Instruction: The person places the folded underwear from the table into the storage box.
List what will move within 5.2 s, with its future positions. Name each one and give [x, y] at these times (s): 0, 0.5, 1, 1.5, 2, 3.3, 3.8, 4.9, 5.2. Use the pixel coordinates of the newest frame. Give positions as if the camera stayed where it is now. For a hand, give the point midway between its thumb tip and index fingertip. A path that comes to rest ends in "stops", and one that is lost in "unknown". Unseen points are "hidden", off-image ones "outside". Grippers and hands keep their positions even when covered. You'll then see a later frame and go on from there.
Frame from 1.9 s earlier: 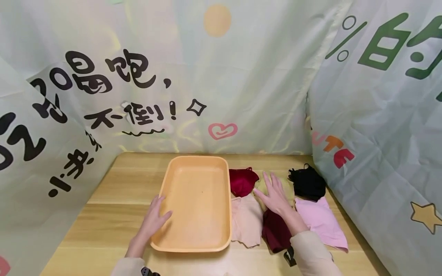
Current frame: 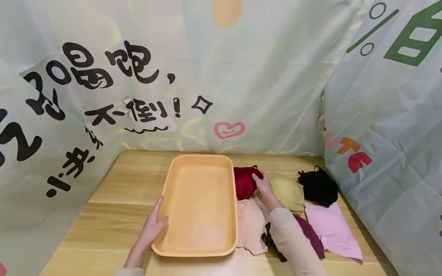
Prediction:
shiny red folded bra: [245, 182] [245, 182] [244, 180] [250, 176] [254, 169] [226, 171] [215, 178] [213, 183] [212, 187]
right hand: [260, 172] [258, 170] [255, 170] [265, 168] [271, 164] [244, 165] [231, 172] [226, 177] [223, 180]

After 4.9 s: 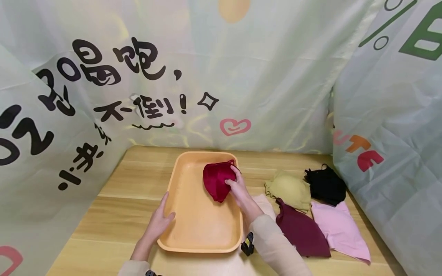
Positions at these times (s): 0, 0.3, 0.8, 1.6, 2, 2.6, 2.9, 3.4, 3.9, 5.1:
shiny red folded bra: [218, 180] [217, 183] [213, 186] stops
pale peach folded bra: [263, 207] [263, 207] [263, 207] [263, 207] [263, 207] [263, 207] [263, 207] [263, 207] [264, 228] [267, 213]
right hand: [232, 174] [228, 177] [225, 177] [231, 175] [249, 176] [265, 193] [265, 203] [265, 210] [266, 210] [270, 193]

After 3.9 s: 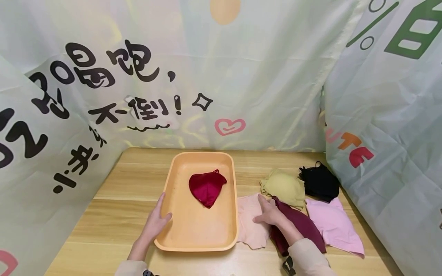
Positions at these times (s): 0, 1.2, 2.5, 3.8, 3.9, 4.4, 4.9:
pale peach folded bra: [252, 221] [254, 206] [242, 192] [214, 206] [211, 208] [205, 217] [206, 221]
right hand: [261, 208] [265, 191] [258, 180] [227, 191] [225, 192] [216, 201] [216, 208]

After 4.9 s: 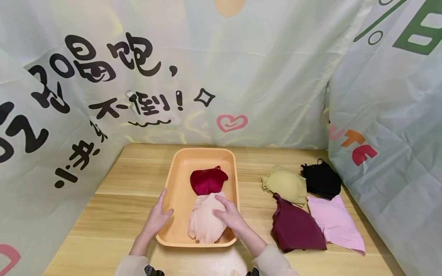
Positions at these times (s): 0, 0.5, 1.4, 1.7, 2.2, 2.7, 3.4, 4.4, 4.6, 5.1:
right hand: [217, 205] [220, 200] [221, 205] [221, 207] [222, 208] [223, 206] [237, 198] [278, 199] [284, 202] [297, 204]

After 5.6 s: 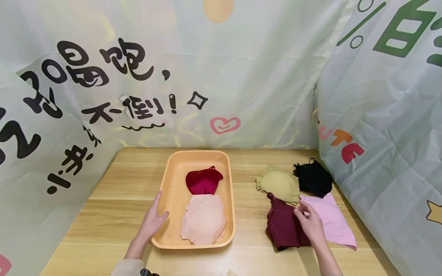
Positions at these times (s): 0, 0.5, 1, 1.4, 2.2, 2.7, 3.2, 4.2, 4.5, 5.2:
plum folded bra: [288, 226] [288, 226] [287, 226] [284, 226] [281, 227] [279, 223] [281, 219] [275, 207] [272, 205] [259, 202]
right hand: [303, 207] [306, 216] [303, 218] [299, 217] [296, 217] [293, 213] [299, 209] [297, 199] [294, 197] [281, 195]

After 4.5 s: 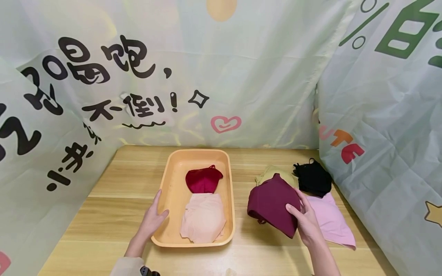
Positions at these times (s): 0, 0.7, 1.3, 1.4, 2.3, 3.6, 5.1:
plum folded bra: [274, 204] [261, 201] [244, 200] [242, 201] [214, 208] [201, 219] [201, 221]
right hand: [294, 197] [282, 195] [264, 193] [262, 193] [232, 197] [210, 206] [230, 198]

